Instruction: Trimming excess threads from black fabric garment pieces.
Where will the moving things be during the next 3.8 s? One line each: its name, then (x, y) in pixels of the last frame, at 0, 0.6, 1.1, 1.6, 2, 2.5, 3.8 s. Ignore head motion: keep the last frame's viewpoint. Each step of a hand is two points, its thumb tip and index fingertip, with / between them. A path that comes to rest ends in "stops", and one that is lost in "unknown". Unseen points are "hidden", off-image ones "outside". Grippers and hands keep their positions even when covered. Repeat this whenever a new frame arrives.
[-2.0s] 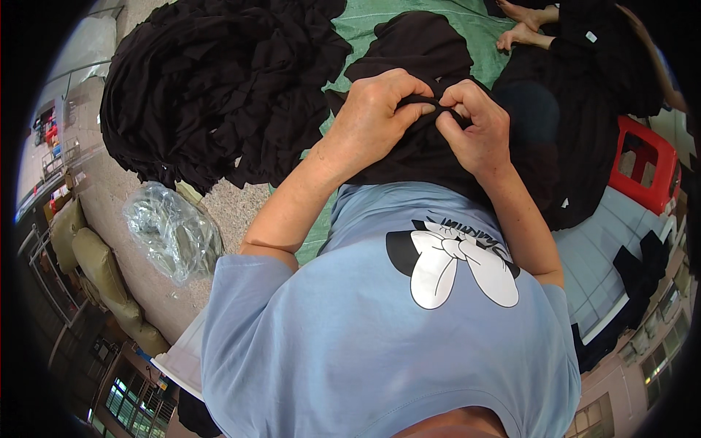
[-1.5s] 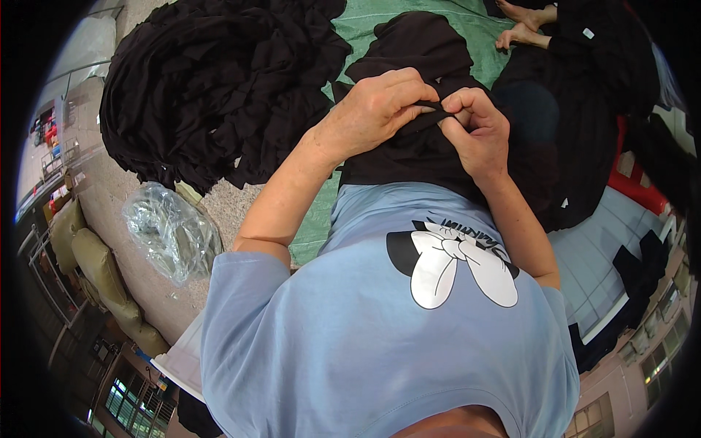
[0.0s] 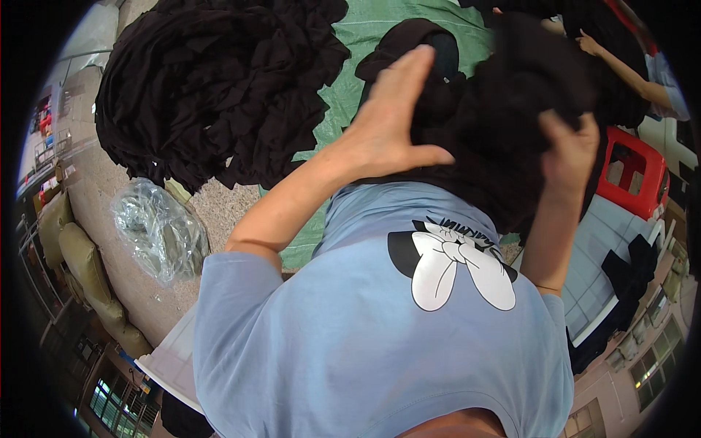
black buttoned garment: (515, 88) (137, 37) hidden hidden hidden hidden hidden
black buttoned garment: (466, 181) (466, 181) (466, 181) (428, 143) (402, 130) (422, 129) (416, 123)
right hand: (542, 118)/(547, 90) (441, 136)/(462, 94) (446, 141)/(460, 102) (461, 162)/(463, 142) (442, 128)/(441, 114) (443, 97)/(446, 86) (429, 101)/(437, 106)

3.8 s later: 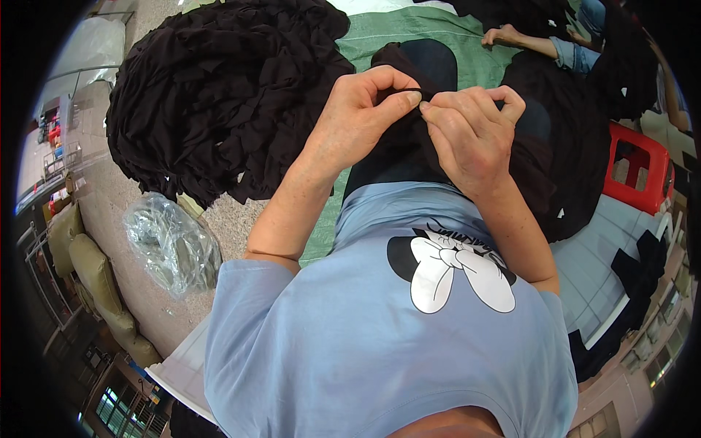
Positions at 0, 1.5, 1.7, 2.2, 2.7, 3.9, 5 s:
black buttoned garment: (416, 134) (422, 143) (426, 149) (436, 137) (406, 135) (399, 132) (415, 143)
left hand: (416, 97)/(417, 98) (414, 132)/(417, 124) (419, 131)/(422, 124) (406, 131)/(402, 120) (361, 86)/(365, 83) (384, 101)/(388, 91) (405, 108)/(403, 101)
right hand: (430, 112)/(437, 116) (436, 132)/(441, 128) (437, 132)/(441, 128) (450, 116)/(453, 109) (414, 111)/(401, 105) (404, 108)/(402, 104) (421, 108)/(423, 104)

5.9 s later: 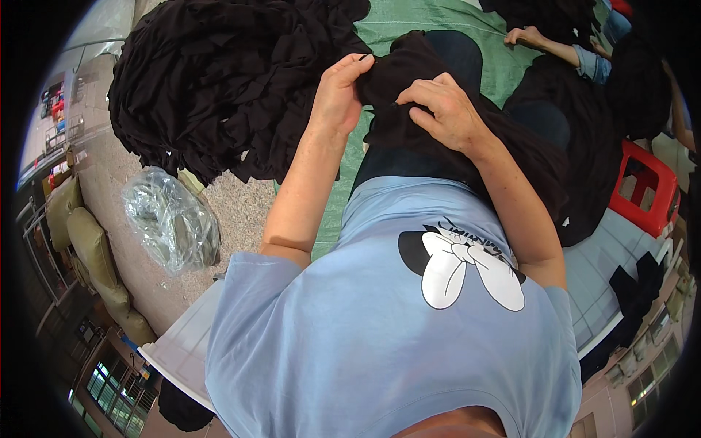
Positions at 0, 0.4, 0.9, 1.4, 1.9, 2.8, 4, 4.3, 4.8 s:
black buttoned garment: (422, 136) (419, 123) (421, 127) (420, 130) (422, 134) (435, 139) (436, 135) (443, 122) (267, 45)
left hand: (371, 58)/(375, 58) (402, 75)/(403, 74) (412, 93)/(414, 92) (419, 101)/(418, 100) (415, 102)/(419, 102) (432, 119)/(428, 106) (419, 109)/(429, 98) (435, 130)/(431, 101) unknown
right hand: (415, 112)/(405, 103) (433, 110)/(425, 97) (434, 112)/(430, 99) (438, 113)/(431, 100) (439, 117)/(432, 110) (445, 117)/(442, 108) (446, 124)/(452, 114) (455, 113)/(465, 101) (579, 109)/(577, 98)

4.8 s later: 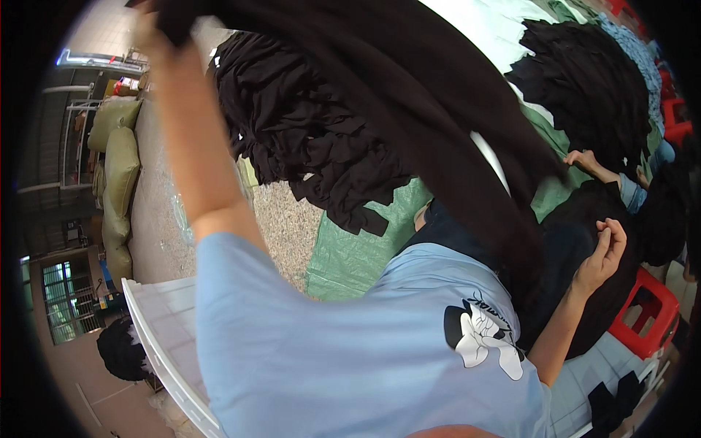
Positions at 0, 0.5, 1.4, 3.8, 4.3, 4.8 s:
black buttoned garment: (405, 93) (379, 99) (517, 257) hidden hidden hidden
black buttoned garment: hidden hidden hidden (568, 187) (562, 243) (610, 215)
left hand: outside outside (499, 247)/(513, 242) unknown
right hand: (608, 239)/(609, 230) (581, 254)/(592, 256) (569, 268)/(578, 262) (622, 332)/(608, 318) (560, 323)/(540, 327) (649, 349)/(642, 327)

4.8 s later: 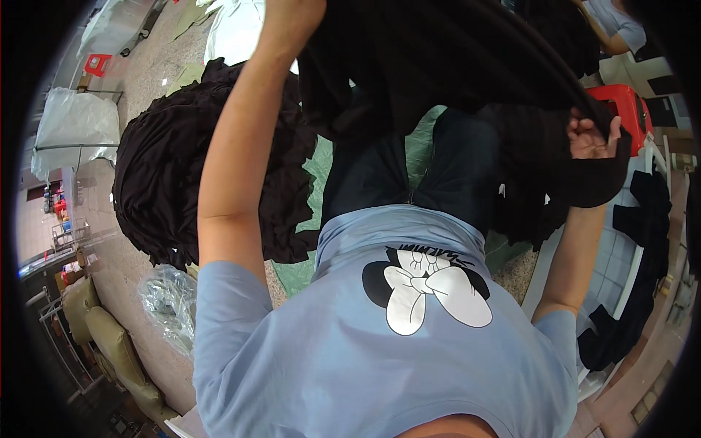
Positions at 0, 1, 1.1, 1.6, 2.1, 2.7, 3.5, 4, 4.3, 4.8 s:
black buttoned garment: (438, 60) (428, 161) (419, 167) (435, 146) (434, 146) (396, 156) (420, 159) (413, 163) (411, 155) (409, 159)
left hand: outside (406, 128)/(395, 124) (394, 122)/(380, 118) (390, 119)/(379, 115) (278, 118)/(288, 131) (240, 134)/(251, 133) (404, 142)/(406, 133) (404, 138)/(408, 140) (395, 127)/(401, 130) (397, 131)/(401, 135)
right hand: (618, 120)/(589, 112) (469, 110)/(465, 96) (439, 132)/(436, 116) (394, 202)/(390, 168) (560, 226)/(561, 225) (539, 167)/(526, 157) (425, 146)/(423, 135) (428, 159)/(419, 148) (431, 148)/(422, 142) (422, 153)/(411, 145)

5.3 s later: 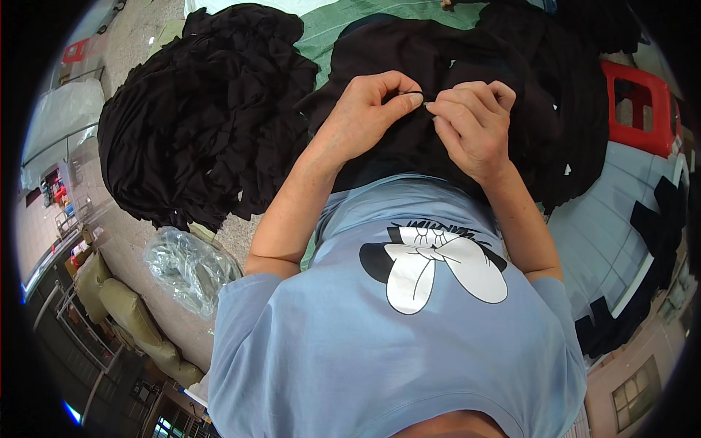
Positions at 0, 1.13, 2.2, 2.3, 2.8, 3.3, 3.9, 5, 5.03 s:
black buttoned garment: (425, 120) (431, 111) (405, 93) (406, 94) (407, 91) (414, 85) (414, 84) (423, 93) (424, 92)
left hand: (418, 101)/(417, 101) (421, 115)/(423, 103) (374, 89)/(377, 89) (378, 94)/(382, 92) (388, 117)/(392, 107) (397, 124)/(400, 111) (400, 123)/(404, 109) (404, 113)/(405, 102) (404, 111)/(406, 102)
right hand: (438, 116)/(436, 107) (442, 117)/(442, 108) (415, 127)/(408, 120) (412, 120)/(408, 115) (405, 119)/(405, 115) (413, 124)/(414, 108) (418, 120)/(419, 112) (424, 113)/(428, 103) (423, 113)/(428, 103)

